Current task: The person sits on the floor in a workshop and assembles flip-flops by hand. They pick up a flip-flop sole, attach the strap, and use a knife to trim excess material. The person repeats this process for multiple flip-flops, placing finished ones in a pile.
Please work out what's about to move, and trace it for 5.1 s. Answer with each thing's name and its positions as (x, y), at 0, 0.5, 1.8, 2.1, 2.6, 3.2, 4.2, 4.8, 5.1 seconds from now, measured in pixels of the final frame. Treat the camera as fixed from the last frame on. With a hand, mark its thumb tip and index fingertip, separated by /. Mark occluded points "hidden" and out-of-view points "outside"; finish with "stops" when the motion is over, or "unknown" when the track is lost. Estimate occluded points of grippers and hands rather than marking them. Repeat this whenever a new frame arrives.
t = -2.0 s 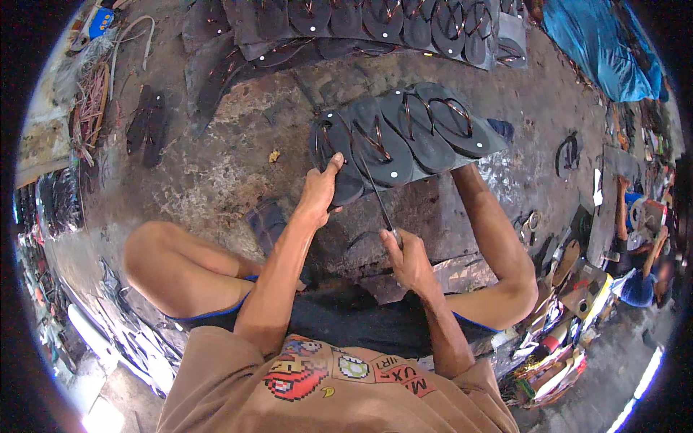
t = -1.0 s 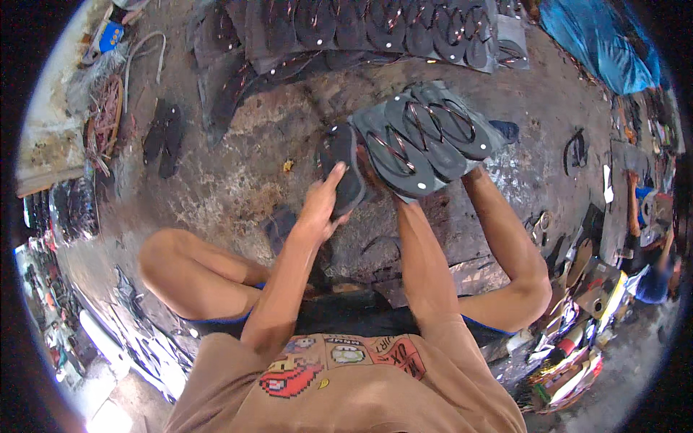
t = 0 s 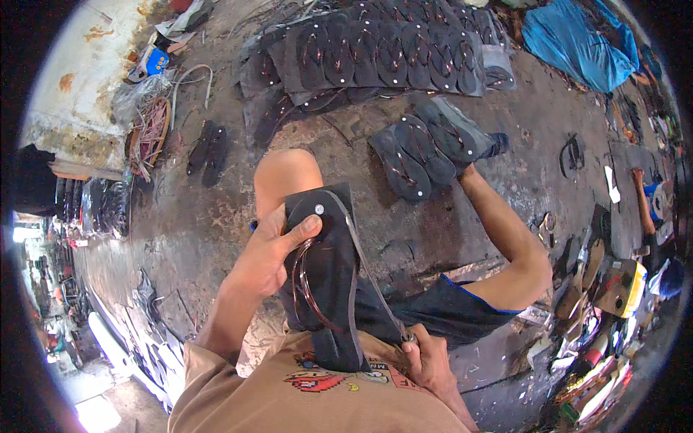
long knife: (372, 281) (350, 207) (377, 197) (340, 164) (371, 261) (318, 163) (357, 275) (327, 192) (479, 117)
black flip-flop with brown strap: (327, 279) (326, 289) (314, 188) (323, 211) (307, 208) (303, 227) (322, 284) (326, 292) (275, 95)
left hand: (321, 218)/(326, 210) (340, 230)/(334, 212) (363, 224)/(349, 192) (364, 261)/(355, 233) (339, 241)/(330, 219) (333, 264)/(329, 238) (300, 203)/(316, 198) (333, 217)/(323, 194) (245, 152)/(246, 144)
right hand: (401, 340)/(408, 334) (386, 233)/(394, 242) (407, 255)/(422, 250) (386, 216)/(393, 218) (402, 323)/(405, 316) (352, 205)/(355, 209) (393, 335)/(400, 328) (382, 214)/(393, 221) (462, 171)/(444, 183)

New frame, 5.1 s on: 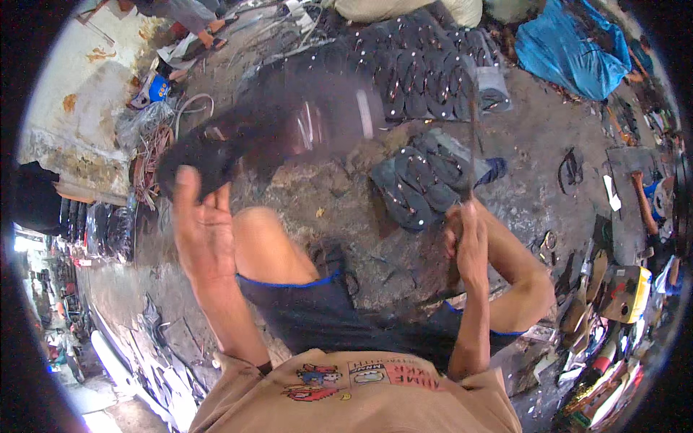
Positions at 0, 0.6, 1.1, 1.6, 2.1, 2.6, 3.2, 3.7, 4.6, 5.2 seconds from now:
long knife: (472, 152) (400, 272) (486, 260) (557, 244) (410, 238) (383, 215) (363, 195) (403, 121) (375, 263) (500, 147)
black flip-flop with brown strap: (276, 132) (309, 220) (332, 223) (207, 186) stops
black flip-flop with brown strap: (400, 195) (400, 195) (400, 195) (401, 189) (362, 204) (357, 206) (356, 203) (351, 241) (332, 318) (264, 93)
black flip-flop with brown strap: (424, 179) (424, 179) (424, 179) (428, 178) (391, 194) (387, 194) (380, 209) stops
black flip-flop with brown strap: (446, 160) (446, 160) (446, 160) (450, 159) (421, 181) (417, 179) (413, 199) stops
left hand: (250, 202)/(250, 191) (341, 246)/(341, 226) (331, 264)/(313, 227) (425, 205)/(390, 215) (368, 215)/(363, 226) (371, 219)/(367, 229) (365, 220)/(362, 231) (351, 299)/(328, 273) (339, 258)/(345, 250) (236, 177)/(246, 171)
right hand: (458, 207)/(441, 219) (424, 326)/(429, 320) (443, 260)/(432, 263) (533, 268)/(512, 267) (412, 282)/(418, 287) (397, 252)/(410, 256) (383, 240)/(385, 225) (380, 167)/(367, 187) (413, 312)/(420, 306) (482, 200)/(464, 200)

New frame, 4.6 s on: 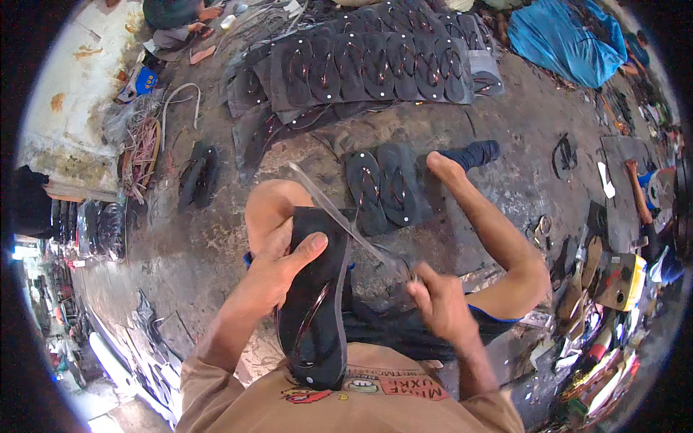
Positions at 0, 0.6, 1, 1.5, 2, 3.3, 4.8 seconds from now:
long knife: (363, 240) (493, 121) (388, 244) (355, 229) (315, 191) (354, 297) (379, 267)
black flip-flop with brown strap: (316, 298) (262, 66) (301, 172) (299, 202) (301, 208) (309, 301) (292, 215)
left hand: (324, 234)/(330, 227) (215, 151)/(225, 145) (321, 175)/(326, 167) (337, 236)/(322, 206) (332, 256)/(324, 227) (285, 239)/(297, 235) (330, 258)/(322, 238)
right hand: (405, 292)/(411, 286) (474, 174)/(455, 175) (406, 296)/(406, 292) (404, 279)/(409, 270) (350, 235)/(361, 232) (396, 357)/(400, 348) (412, 311)/(419, 307)

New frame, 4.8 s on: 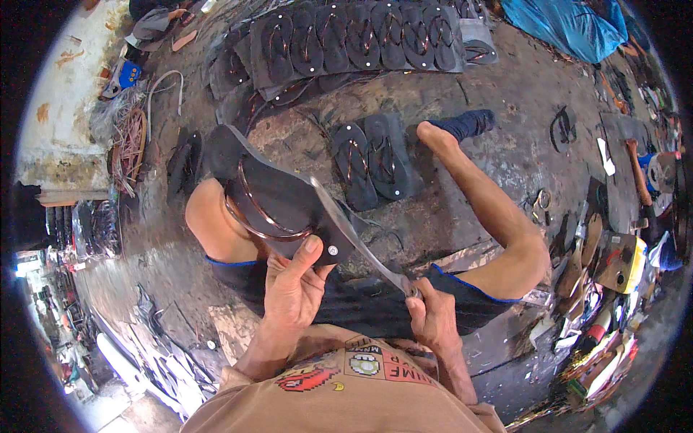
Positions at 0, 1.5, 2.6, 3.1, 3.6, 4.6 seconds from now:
long knife: (366, 251) (413, 191) hidden hidden (404, 111) (308, 197)
black flip-flop with brown strap: (276, 200) (178, 166) stops
black flip-flop with brown strap: (353, 166) (345, 172) (350, 181) (331, 203) (330, 254) (310, 280)
black flip-flop with brown strap: (387, 158) (381, 160) (383, 162) (391, 187) stops
left hand: (309, 246)/(301, 224) (352, 168)/(339, 185) (354, 175)/(357, 196) (330, 200)/(334, 215) (305, 192)/(311, 182) (322, 235)/(313, 214)
right hand: (402, 297)/(410, 293) (410, 247)/(412, 244) (374, 194)/(383, 184) (361, 170)/(371, 167) (365, 199)/(371, 184) (362, 225)/(374, 226)

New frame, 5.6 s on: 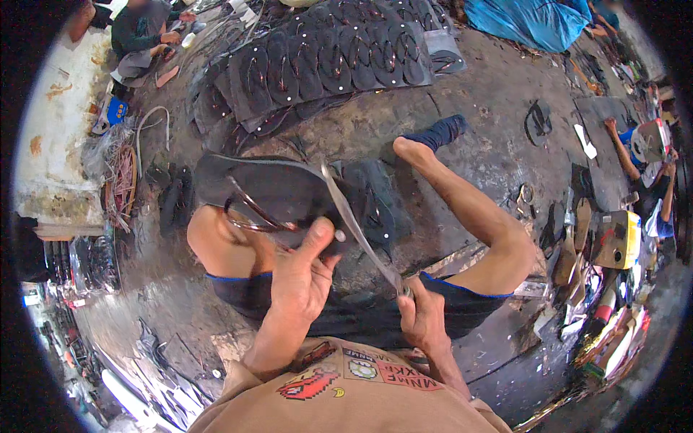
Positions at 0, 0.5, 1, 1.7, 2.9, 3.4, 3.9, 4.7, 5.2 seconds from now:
long knife: (364, 245) (360, 235) (355, 225) hidden (390, 130) (343, 291) (295, 220) (358, 260) (319, 230)
black flip-flop with brown strap: (276, 197) (289, 184) (292, 203) (291, 231) (331, 263) (300, 309) (302, 306) (266, 198) (277, 221)
left hand: (333, 237)/(325, 221) (320, 193)/(319, 182) (327, 228)/(320, 206) (312, 267)/(302, 247) (325, 304)/(302, 241) (270, 239)/(284, 238) (320, 262)/(313, 235) (290, 198)/(293, 186) (326, 263)/(311, 231)
right hand: (400, 291)/(406, 291) (413, 278)/(408, 272) (394, 279)/(402, 270) (348, 254)/(352, 255) (340, 190)/(338, 189) (389, 339)/(393, 329) (339, 226)/(350, 230) (388, 309)/(388, 298) (380, 266)/(385, 262)

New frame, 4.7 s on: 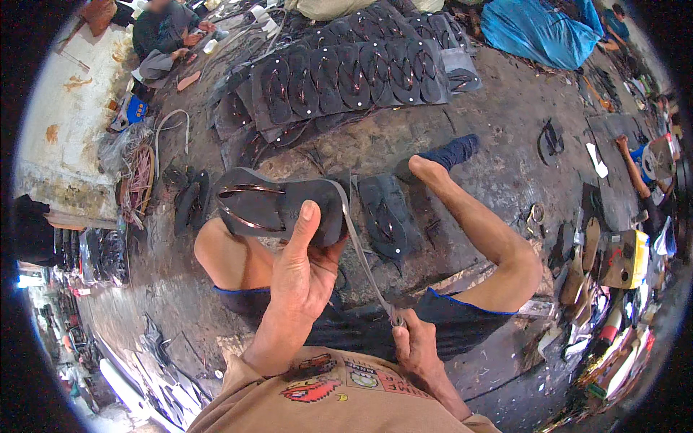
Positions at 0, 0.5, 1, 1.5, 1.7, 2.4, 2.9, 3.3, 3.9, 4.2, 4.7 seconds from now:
long knife: (368, 273) (332, 242) (581, 212) (517, 180) (488, 168) (366, 268) (337, 268) (371, 248) (424, 215) (389, 291) (331, 244)
black flip-flop with brown strap: (281, 208) (291, 231) (183, 198) stops
black flip-flop with brown strap: (386, 218) (386, 218) (386, 218) (385, 179) (412, 225) (305, 303) (306, 300) (318, 294) (329, 183) (313, 213) (318, 248)
left hand: (307, 210)/(310, 199) (338, 273)/(324, 242) (322, 193)/(319, 179) (413, 200)/(402, 192) (418, 237)/(407, 221) (284, 255)/(282, 242) (294, 263)/(288, 245) (315, 261)/(311, 242) (325, 194)/(332, 185) (317, 224)/(316, 215) (328, 277)/(317, 257)
right hand: (394, 321)/(395, 311) (389, 279)/(394, 276) (551, 248)/(527, 247) (485, 247)/(486, 239) (433, 228)/(448, 206) (407, 322)/(402, 314) (379, 305)/(388, 305) (333, 216)/(332, 227) (422, 268)/(418, 260) (411, 342)/(416, 338) (381, 300)/(382, 287)

